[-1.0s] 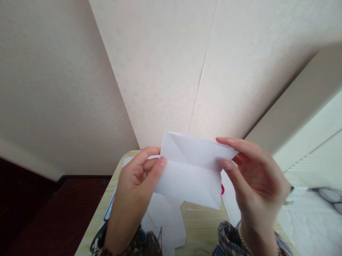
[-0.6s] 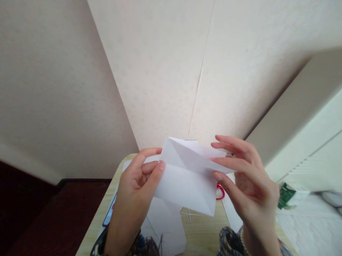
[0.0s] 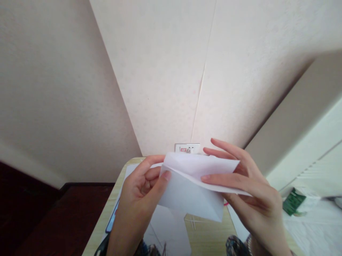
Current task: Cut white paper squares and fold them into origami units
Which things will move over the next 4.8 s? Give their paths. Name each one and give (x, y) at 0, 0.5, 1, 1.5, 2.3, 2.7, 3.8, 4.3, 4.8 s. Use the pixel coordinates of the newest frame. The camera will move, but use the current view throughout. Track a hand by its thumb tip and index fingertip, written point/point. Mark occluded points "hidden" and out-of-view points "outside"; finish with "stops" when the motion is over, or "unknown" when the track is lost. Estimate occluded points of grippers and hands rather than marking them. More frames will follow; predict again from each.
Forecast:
creased white paper square: (194, 183) (197, 187) (194, 187) (183, 179) (187, 180) (192, 192) (203, 203) (208, 197) (210, 198)
left hand: (180, 172)/(173, 161) (181, 174)/(180, 173) (172, 168)/(171, 156) (178, 174)/(165, 145) (185, 175)/(181, 169) (190, 182)/(189, 177) (193, 189)/(194, 204) (192, 187)/(195, 202) (195, 191)/(191, 182)
right hand: (214, 181)/(203, 184) (216, 178)/(204, 178) (224, 183)/(202, 181) (215, 191)/(192, 181) (198, 177)/(206, 156) (196, 176)/(203, 189) (197, 178)/(198, 190) (213, 169)/(217, 181) (227, 164)/(229, 175)

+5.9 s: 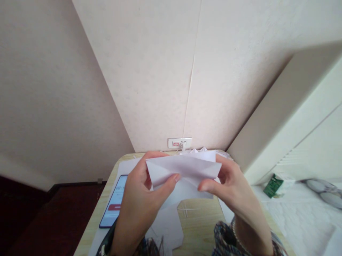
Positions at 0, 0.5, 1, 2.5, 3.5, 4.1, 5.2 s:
creased white paper square: (184, 175) (185, 178) (181, 180) outside outside outside outside
left hand: (178, 172)/(167, 162) (178, 174)/(167, 163) (176, 175)/(159, 167) (180, 255)/(171, 210) outside/(166, 207) (184, 255)/(165, 207) outside
right hand: (192, 180)/(186, 167) (183, 175)/(182, 169) (196, 173)/(202, 181) (198, 255)/(193, 233) (202, 251)/(197, 235) outside/(218, 246) outside

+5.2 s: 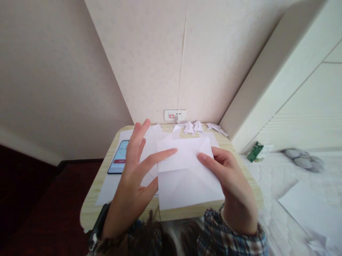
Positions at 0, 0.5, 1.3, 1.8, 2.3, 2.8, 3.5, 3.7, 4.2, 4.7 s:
creased white paper square: (187, 171) (181, 155) (185, 180) (184, 179) (181, 171) (180, 167) (189, 161) (187, 161) (180, 170) (181, 165)
left hand: (161, 166)/(173, 150) (165, 161)/(164, 172) (143, 148)/(163, 151) (176, 168)/(179, 162) (174, 166)/(179, 163) (171, 161)/(171, 152) (160, 159)/(163, 157) (158, 159)/(162, 157) (154, 163)/(159, 160) (153, 163)/(160, 166)
right hand: (195, 153)/(194, 163) (204, 155)/(195, 146) (199, 164)/(192, 166) (200, 162)/(184, 169) (185, 162)/(184, 161) (191, 155)/(196, 165) (208, 149)/(212, 158) (207, 150)/(212, 159) (200, 155)/(203, 163) (204, 155)/(203, 155)

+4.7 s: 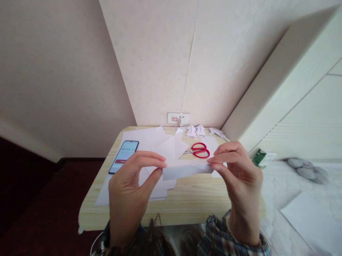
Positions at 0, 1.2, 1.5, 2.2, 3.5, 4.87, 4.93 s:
creased white paper square: (187, 169) (191, 162) (189, 165) (186, 157) (182, 158) (182, 143) (183, 144)
left hand: (158, 165)/(166, 169) (157, 161)/(163, 168) (159, 162)/(160, 160) (158, 162)/(155, 158) (167, 163)/(171, 162) (170, 149)/(170, 143) (172, 146)/(171, 141)
right hand: (210, 160)/(209, 161) (220, 166)/(207, 157) (215, 162)/(214, 160) (209, 159)/(209, 160) (190, 153)/(195, 164) (191, 144)/(191, 149) (189, 145)/(190, 150)

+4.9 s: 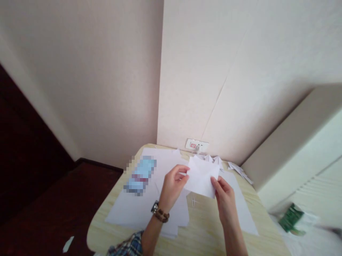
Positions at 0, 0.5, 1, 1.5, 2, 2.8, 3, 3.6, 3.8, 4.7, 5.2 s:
creased white paper square: (202, 176) (196, 180) (195, 178) (194, 181) (199, 182) (205, 185) (207, 188) (206, 186) (203, 179) (208, 189) (212, 183)
right hand: (209, 179)/(208, 184) (205, 179)/(202, 176) (200, 178)/(198, 174) (202, 178)/(201, 173) (210, 181)/(208, 188) (226, 193)/(223, 185) (228, 194)/(223, 186) (233, 201)/(228, 196) (234, 198)/(228, 199) (222, 197)/(224, 186) (222, 196)/(234, 178)

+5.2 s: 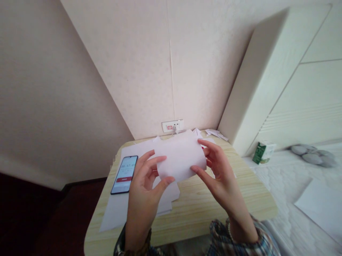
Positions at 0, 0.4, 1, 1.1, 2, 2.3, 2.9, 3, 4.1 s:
creased white paper square: (180, 156) (180, 162) (178, 179) (178, 183) (183, 175) (180, 178) (176, 177) (177, 176) (184, 178)
left hand: (173, 172)/(166, 160) (167, 171)/(168, 163) (166, 172)/(169, 172) (171, 174)/(173, 170) (165, 176)/(173, 165) (179, 182)/(172, 158) (168, 170)/(165, 160) (168, 170)/(169, 169) (166, 176)/(169, 182)
right hand: (192, 164)/(197, 143) (190, 165)/(197, 141) (192, 166)/(192, 168) (193, 168)/(193, 170) (198, 152)/(198, 159) (195, 155)/(195, 159) (187, 165)/(190, 172) (186, 165)/(187, 173) (198, 165)/(201, 172)

